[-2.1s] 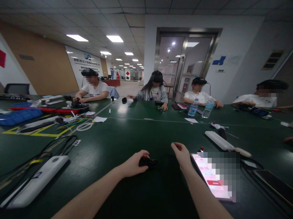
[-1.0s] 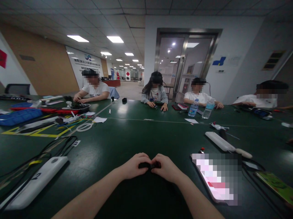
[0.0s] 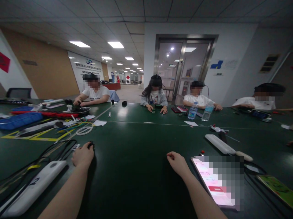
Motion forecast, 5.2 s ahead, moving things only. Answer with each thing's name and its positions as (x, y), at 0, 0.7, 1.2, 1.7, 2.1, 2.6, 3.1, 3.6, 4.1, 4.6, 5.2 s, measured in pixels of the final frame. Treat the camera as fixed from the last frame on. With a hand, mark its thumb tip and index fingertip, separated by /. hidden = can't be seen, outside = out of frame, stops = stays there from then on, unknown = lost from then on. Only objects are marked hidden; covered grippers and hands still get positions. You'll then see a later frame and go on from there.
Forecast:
small black device: (91, 145) (91, 145) (92, 145) (92, 144) (91, 144) (91, 145) (91, 144) (141, 158) (147, 167) stops
tiny dark insert piece: hidden hidden hidden hidden hidden hidden hidden hidden hidden (157, 152) (163, 148)
left hand: (92, 144)/(89, 143) (92, 144)/(89, 144) (93, 144)/(90, 143) (93, 144)/(90, 143) (93, 144)/(90, 143) (93, 144)/(90, 143) (91, 145)/(88, 144) (137, 161)/(139, 150) (146, 173)/(149, 158) stops
right hand: (168, 157)/(166, 156) (168, 158)/(166, 157) (168, 157)/(166, 157) (168, 158)/(166, 157) (168, 158)/(166, 157) (169, 158)/(166, 157) (168, 157)/(166, 157) (168, 158)/(166, 157) (152, 176)/(150, 170) (160, 155)/(159, 154) (176, 147)/(176, 148)

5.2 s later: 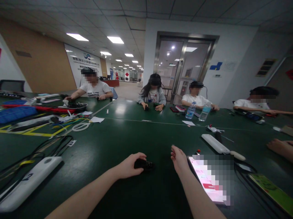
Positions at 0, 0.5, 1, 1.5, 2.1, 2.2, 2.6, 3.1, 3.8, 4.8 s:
small black device: (144, 164) (144, 164) (144, 165) (144, 166) (144, 160) (133, 150) (89, 141) stops
tiny dark insert piece: (161, 146) (166, 143) hidden hidden hidden hidden hidden hidden hidden hidden
left hand: (142, 171)/(146, 157) (142, 171)/(146, 158) (142, 171)/(147, 159) (142, 171)/(146, 164) (136, 165)/(144, 162) (128, 156)/(135, 153) (90, 142)/(90, 139) (88, 141)/(86, 140) stops
right hand: (173, 146)/(172, 147) (166, 146)/(166, 144) (148, 170)/(146, 166) (149, 171)/(145, 166) (151, 165)/(150, 159) (154, 160)/(154, 156) (160, 157)/(158, 155) (160, 156)/(158, 155) (160, 156)/(158, 155) (163, 151)/(162, 153)

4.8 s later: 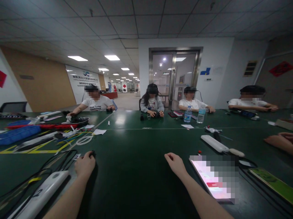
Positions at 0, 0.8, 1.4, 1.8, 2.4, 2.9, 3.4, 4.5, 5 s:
right hand: (166, 155)/(164, 158) (170, 151)/(171, 161) stops

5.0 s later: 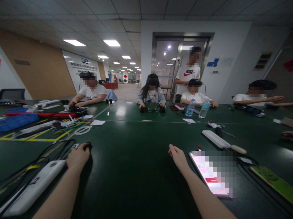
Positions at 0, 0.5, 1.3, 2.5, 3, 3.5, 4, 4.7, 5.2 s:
small black device: (88, 146) (88, 146) (88, 146) (145, 162) stops
tiny dark insert piece: hidden hidden hidden (152, 157) (161, 145) (171, 145) (171, 144) hidden hidden
left hand: (88, 147)/(86, 145) (88, 147)/(86, 145) (88, 147)/(86, 145) (142, 168)/(146, 155) stops
right hand: (170, 145)/(169, 154) (170, 145)/(169, 154) (170, 145)/(169, 154) (155, 158)/(153, 159) (162, 148)/(161, 146) (171, 145)/(171, 144) (171, 144)/(172, 143) (148, 168)/(146, 165) (148, 168)/(145, 165)

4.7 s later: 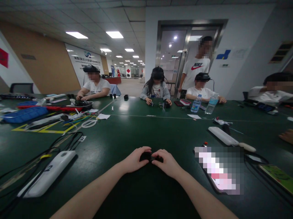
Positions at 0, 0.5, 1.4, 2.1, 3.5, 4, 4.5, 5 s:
small black device: (148, 156) (148, 156) (112, 137) (93, 139) stops
left hand: (147, 162)/(152, 150) (147, 162)/(152, 150) (112, 139)/(114, 136) (93, 140)/(91, 137) stops
right hand: (153, 162)/(151, 159) (154, 161)/(150, 158) (168, 149)/(167, 147) stops

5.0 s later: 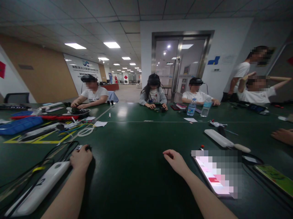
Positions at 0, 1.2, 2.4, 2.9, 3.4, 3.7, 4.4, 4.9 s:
small black device: (88, 148) (88, 148) (87, 148) (110, 145) (148, 161) stops
left hand: (89, 149)/(87, 146) (89, 149)/(86, 147) (88, 149)/(86, 147) (110, 147)/(110, 143) (145, 167)/(148, 151) stops
right hand: (166, 156)/(163, 154) (166, 156)/(163, 154) (166, 156)/(163, 154) (166, 156)/(163, 154) (156, 164)/(153, 158) (153, 167)/(149, 161) (171, 144)/(171, 143) (172, 145)/(173, 143)

